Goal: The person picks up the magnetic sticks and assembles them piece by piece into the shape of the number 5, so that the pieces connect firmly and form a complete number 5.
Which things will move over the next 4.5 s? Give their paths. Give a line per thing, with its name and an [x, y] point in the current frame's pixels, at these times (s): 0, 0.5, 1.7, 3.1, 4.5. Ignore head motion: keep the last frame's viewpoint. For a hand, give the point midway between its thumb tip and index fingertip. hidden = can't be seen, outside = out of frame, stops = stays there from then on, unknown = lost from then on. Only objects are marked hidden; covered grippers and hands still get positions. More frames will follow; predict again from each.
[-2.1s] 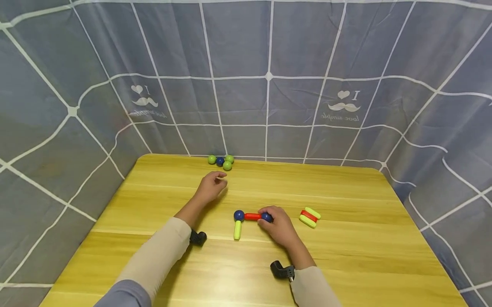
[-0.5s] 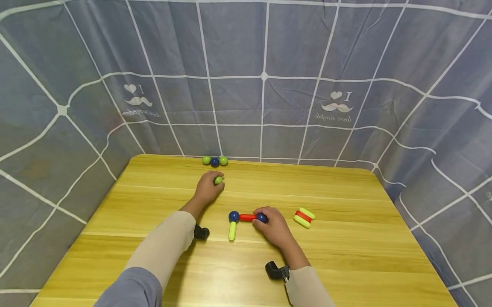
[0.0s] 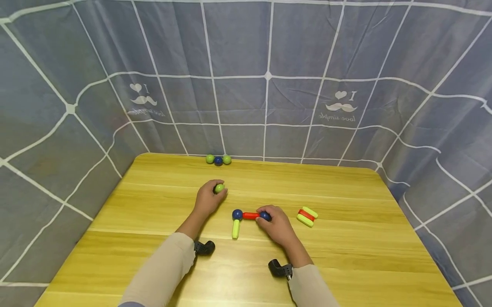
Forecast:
green magnetic ball: [219, 188] [215, 198] [225, 235] [235, 243] [233, 243]
left hand: [222, 186] [218, 195] [226, 237] [234, 246] [233, 245]

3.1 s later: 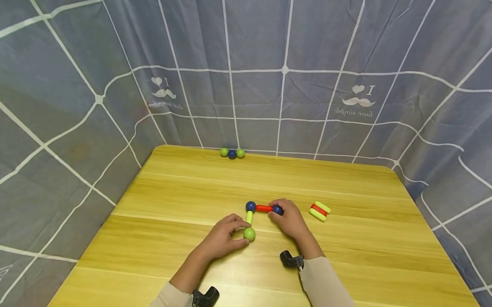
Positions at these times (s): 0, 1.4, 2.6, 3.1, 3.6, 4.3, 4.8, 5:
right hand: [267, 210] [266, 208] [267, 209] [267, 207] [267, 203] [257, 180] [245, 164] [242, 159]

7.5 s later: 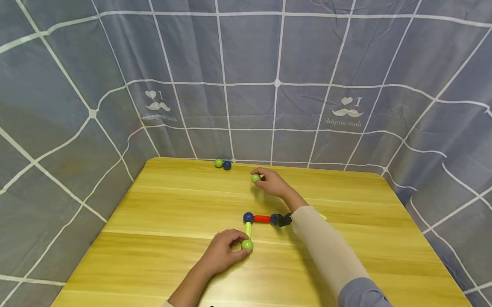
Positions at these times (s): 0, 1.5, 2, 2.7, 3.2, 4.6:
green magnetic ball: [255, 178] [288, 216] stops
right hand: [251, 178] [281, 215] [280, 215] [282, 214] [287, 214] [306, 224]

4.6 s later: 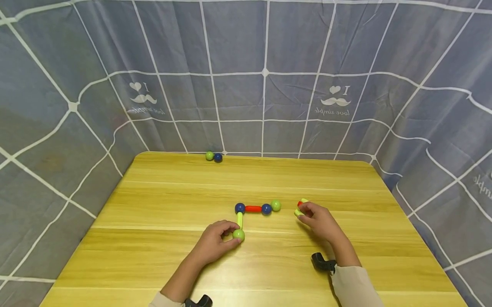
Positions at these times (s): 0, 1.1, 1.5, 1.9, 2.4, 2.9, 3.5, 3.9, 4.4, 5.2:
yellow-green magnetic stick: [301, 215] [294, 222] [281, 226] [271, 229] [261, 234] [256, 236] stops
right hand: [297, 214] [291, 223] [280, 227] [269, 231] [258, 234] [253, 237] [252, 237] [252, 237] [253, 237] [270, 216]

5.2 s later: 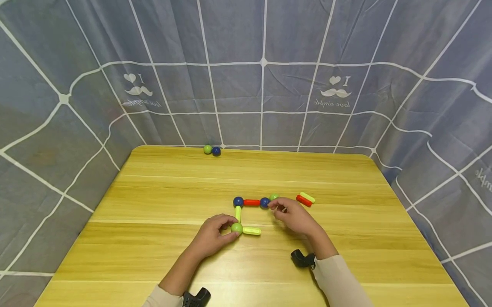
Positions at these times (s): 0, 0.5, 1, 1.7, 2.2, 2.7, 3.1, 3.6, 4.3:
green magnetic ball: [274, 197] [274, 197] [275, 199] [277, 207] [276, 214] [271, 222] [268, 228] stops
right hand: [268, 211] [274, 201] [271, 201] [272, 209] [272, 216] [268, 224] [264, 230] stops

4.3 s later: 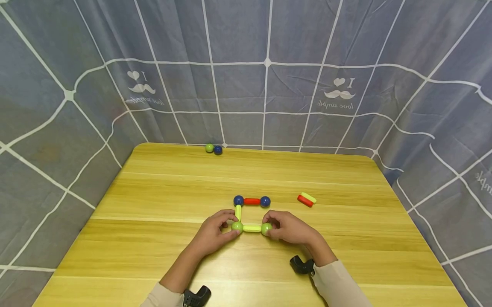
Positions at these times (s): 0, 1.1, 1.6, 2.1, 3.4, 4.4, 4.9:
red magnetic stick: [305, 201] [305, 201] [305, 201] [305, 201] [303, 204] [299, 208] [298, 209]
right hand: [262, 231] [263, 229] [263, 230] [283, 211] [297, 203] [294, 211] [294, 211]

